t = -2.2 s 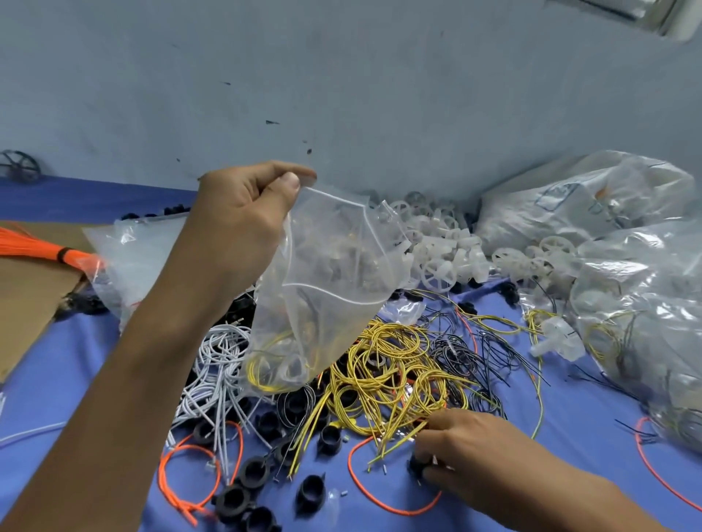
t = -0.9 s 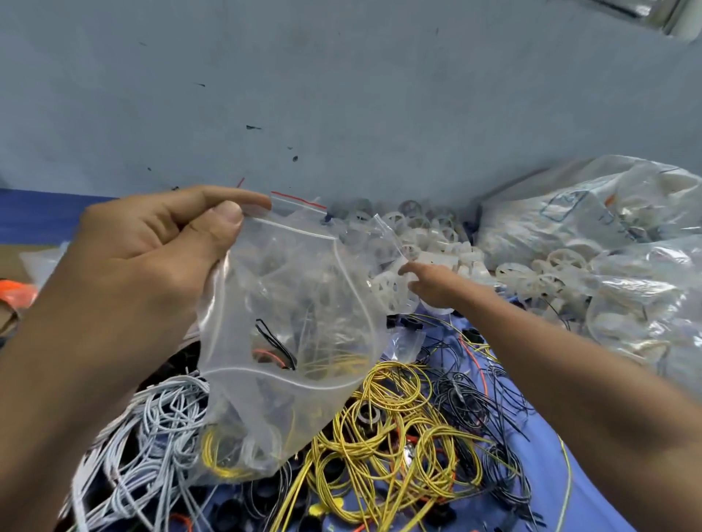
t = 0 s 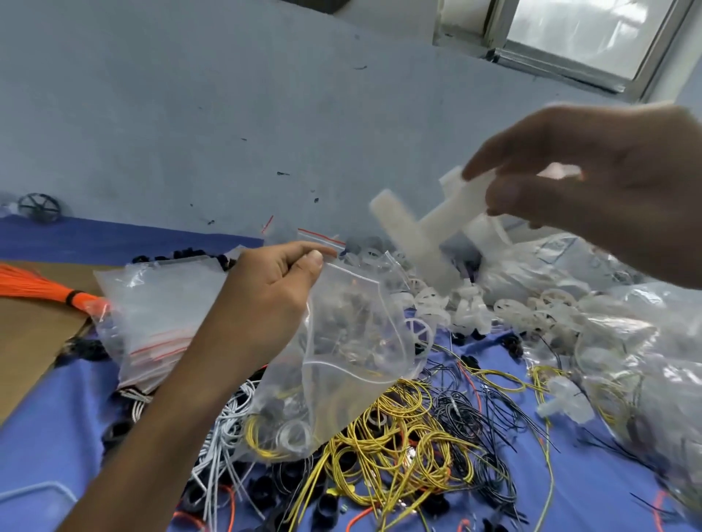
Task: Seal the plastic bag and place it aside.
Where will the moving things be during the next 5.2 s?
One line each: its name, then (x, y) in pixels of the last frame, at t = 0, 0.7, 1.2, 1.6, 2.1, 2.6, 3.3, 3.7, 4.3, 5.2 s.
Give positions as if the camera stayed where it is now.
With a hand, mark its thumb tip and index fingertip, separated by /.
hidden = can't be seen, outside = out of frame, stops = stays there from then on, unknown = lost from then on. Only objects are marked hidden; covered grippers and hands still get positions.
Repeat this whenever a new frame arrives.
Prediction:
clear zip bag with white seal: (327, 356) (326, 371) (320, 362) (299, 355) (254, 339) (272, 345) (329, 381) (318, 382) (303, 409) (318, 372)
white plastic wheel: (422, 236) (303, 406) (301, 413) (289, 413) (244, 389) (253, 387) (322, 425) hidden hidden hidden
white plastic wheel: (483, 219) (352, 252) (309, 398) (295, 398) (251, 376) (259, 378) (326, 414) (300, 416) (294, 430) (311, 407)
small bag of metal parts: hidden hidden hidden hidden (354, 319) (341, 288) (378, 210) (340, 371) (313, 420) (325, 382)
left hand: (325, 251)/(344, 260) (322, 259)/(327, 288) (311, 246)/(333, 254) (287, 228)/(306, 233) (225, 210)/(250, 215) (263, 226)/(289, 230) (313, 248)/(332, 244) (310, 244)/(329, 238) (316, 261)/(337, 259) (303, 334)/(317, 309)
right hand: (485, 190)/(462, 168) (410, 158)/(368, 166) (345, 304)/(339, 258) (342, 256)/(342, 269) (367, 303)/(354, 306) (363, 271)/(354, 268) (452, 166)/(415, 180) (356, 282)/(353, 258) (290, 362)/(288, 363) (367, 289)/(341, 286)

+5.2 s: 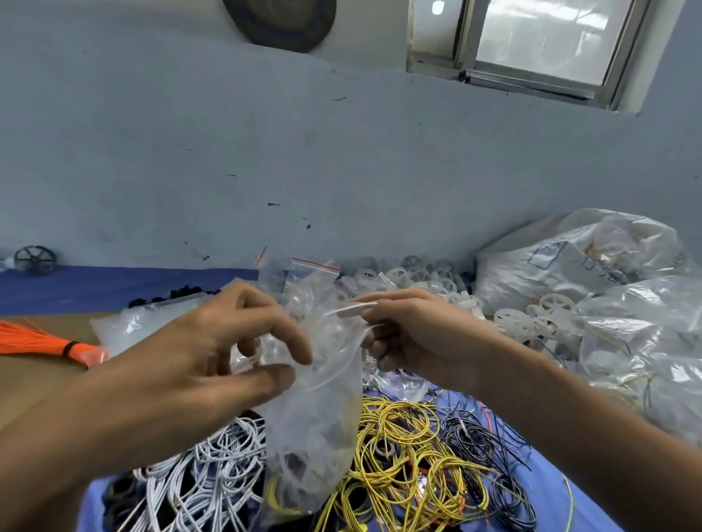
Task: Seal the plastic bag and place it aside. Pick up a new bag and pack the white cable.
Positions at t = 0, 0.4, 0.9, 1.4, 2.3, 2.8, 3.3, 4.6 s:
clear zip bag with white seal: (315, 411) (321, 386) (323, 387) (310, 396) (301, 397) (302, 401) (296, 396) (299, 434)
white plastic wheel: (309, 450) (315, 415) (310, 414) (298, 425) (289, 429) (289, 431) (282, 430) (281, 463)
small bag of metal parts: (321, 422) (327, 396) (326, 404) (318, 410) (308, 409) (307, 412) (299, 410) hidden
left hand: (293, 379)/(307, 349) (297, 340)/(290, 328) (294, 312)/(289, 274) (289, 309)/(292, 284) (292, 319)/(286, 322) (302, 327)/(298, 319) (283, 315)/(274, 314) (344, 337)/(328, 342)
right hand: (360, 319)/(333, 318) (386, 322)/(362, 312) (415, 304)/(398, 285) (296, 321)/(301, 316) (308, 322)/(318, 318) (311, 330)/(316, 322) (347, 333)/(355, 328) (350, 335)/(354, 338)

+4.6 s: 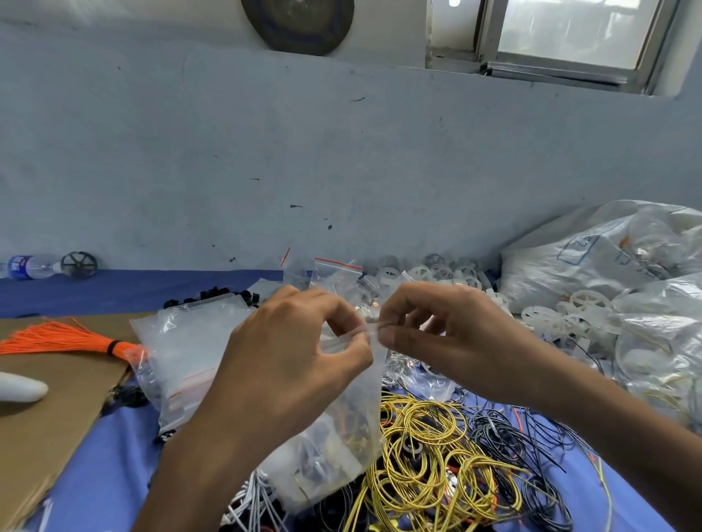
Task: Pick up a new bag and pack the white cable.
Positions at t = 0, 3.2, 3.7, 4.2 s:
clear zip bag with red seal: hidden (233, 328) (232, 333) (296, 439)
left hand: (376, 334)/(359, 340) (239, 363)/(235, 370) (230, 375)/(229, 379) (336, 461)/(347, 453)

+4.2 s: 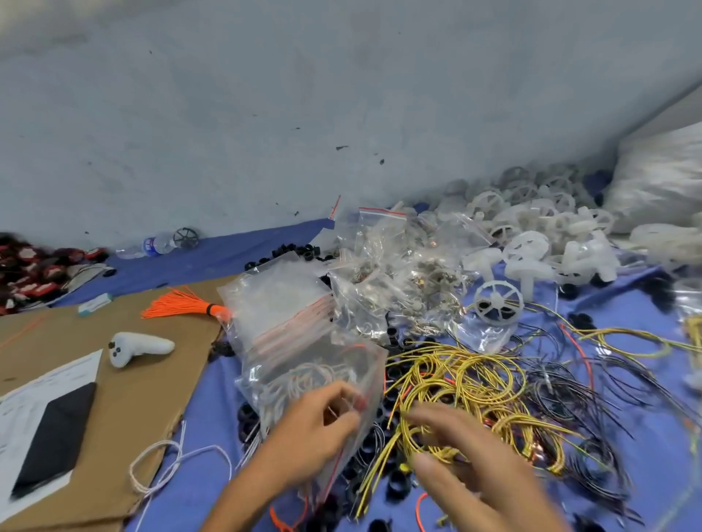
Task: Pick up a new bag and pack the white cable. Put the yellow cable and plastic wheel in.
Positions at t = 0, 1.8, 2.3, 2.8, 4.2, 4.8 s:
clear zip bag with red seal: (318, 400) hidden hidden (181, 465) (350, 443) (340, 440)
coiled white cable: hidden hidden hidden (301, 388) (310, 411) (328, 418)

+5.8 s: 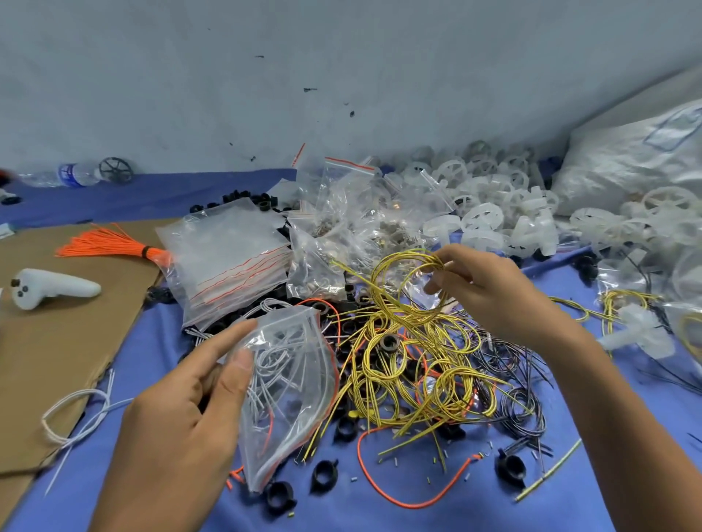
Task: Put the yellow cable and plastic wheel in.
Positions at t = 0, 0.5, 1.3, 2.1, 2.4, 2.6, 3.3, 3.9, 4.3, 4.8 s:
clear zip bag with red seal: (285, 389) (295, 395) (308, 383) (286, 371) (290, 371) (291, 374) (303, 368) (246, 372) (242, 376) (273, 369)
coiled white cable: (276, 367) (286, 367) (299, 361) (276, 357) (280, 353) (280, 354) (295, 353) (223, 379) (214, 390) (235, 358)
loosely coiled yellow cable: (406, 285) (416, 283) (412, 307) (568, 289) (577, 294) stops
coiled yellow cable: hidden hidden hidden (403, 349) (403, 349) (397, 348) (428, 302) (259, 369) (225, 393) (227, 375)
left hand: (250, 364)/(265, 321) (261, 362)/(274, 323) (292, 342)/(295, 310) (238, 326)/(258, 291) (251, 340)/(267, 301) (256, 346)/(271, 305) (282, 329)/(291, 296) (332, 398)/(348, 349) (328, 424)/(342, 374) (308, 348)/(317, 319)
right hand: (434, 274)/(428, 277) (440, 276)/(436, 285) (447, 318)/(415, 321) (571, 301)/(598, 278) (400, 353)/(402, 349) (378, 347)/(404, 353) (490, 299)/(459, 310) (289, 392)/(269, 422) (292, 396)/(267, 428) (320, 436)/(292, 425)

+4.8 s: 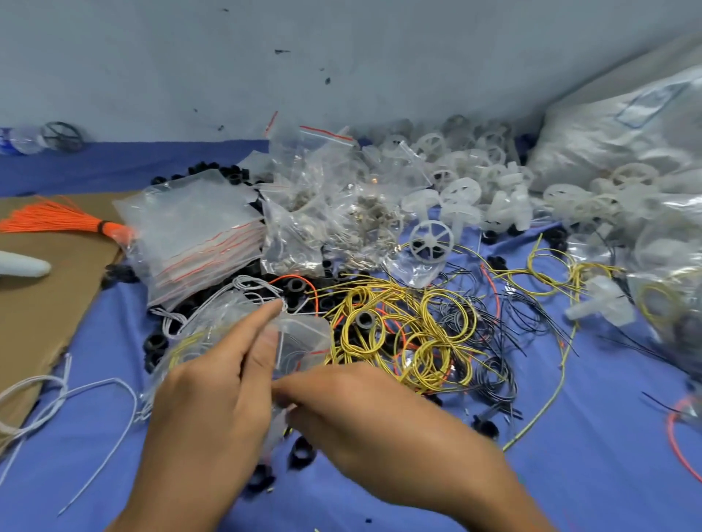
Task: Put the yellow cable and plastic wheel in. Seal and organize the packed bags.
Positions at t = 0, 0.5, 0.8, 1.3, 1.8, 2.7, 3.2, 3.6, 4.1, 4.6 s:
clear zip bag with red seal: (247, 346) (277, 359) (281, 359) (283, 356) (280, 362) (234, 364) (215, 364) (193, 336) (107, 259) (147, 250)
coiled white cable: (203, 335) (228, 325) (232, 325) (234, 326) (228, 332) (198, 371) (174, 374) (172, 378) (128, 347) (152, 338)
coiled yellow cable: (189, 349) (227, 337) (232, 338) (231, 341) (218, 350) (186, 380) (143, 382) (114, 393) (104, 362) (138, 342)
coiled black cable: (494, 382) (498, 375) (524, 373) (645, 291) (517, 296) (272, 362) (235, 363) (171, 352) (68, 340) (125, 321)
left hand: (284, 321)/(293, 292) (274, 338)/(291, 295) (277, 340)/(296, 298) (292, 328)/(300, 295) (283, 339)/(304, 301) (321, 431)/(336, 373) (292, 398)/(308, 350) (138, 268)/(164, 250) (6, 94)/(32, 110) (71, 128)/(55, 113)
right hand: (299, 412)/(269, 403) (490, 366)/(479, 354) (528, 359)/(529, 356) (679, 278)/(692, 276) (514, 293)/(513, 294) (275, 422)/(271, 419) outside/(328, 506) (252, 374)/(245, 368) (182, 230)/(180, 236) (308, 255)/(298, 256)

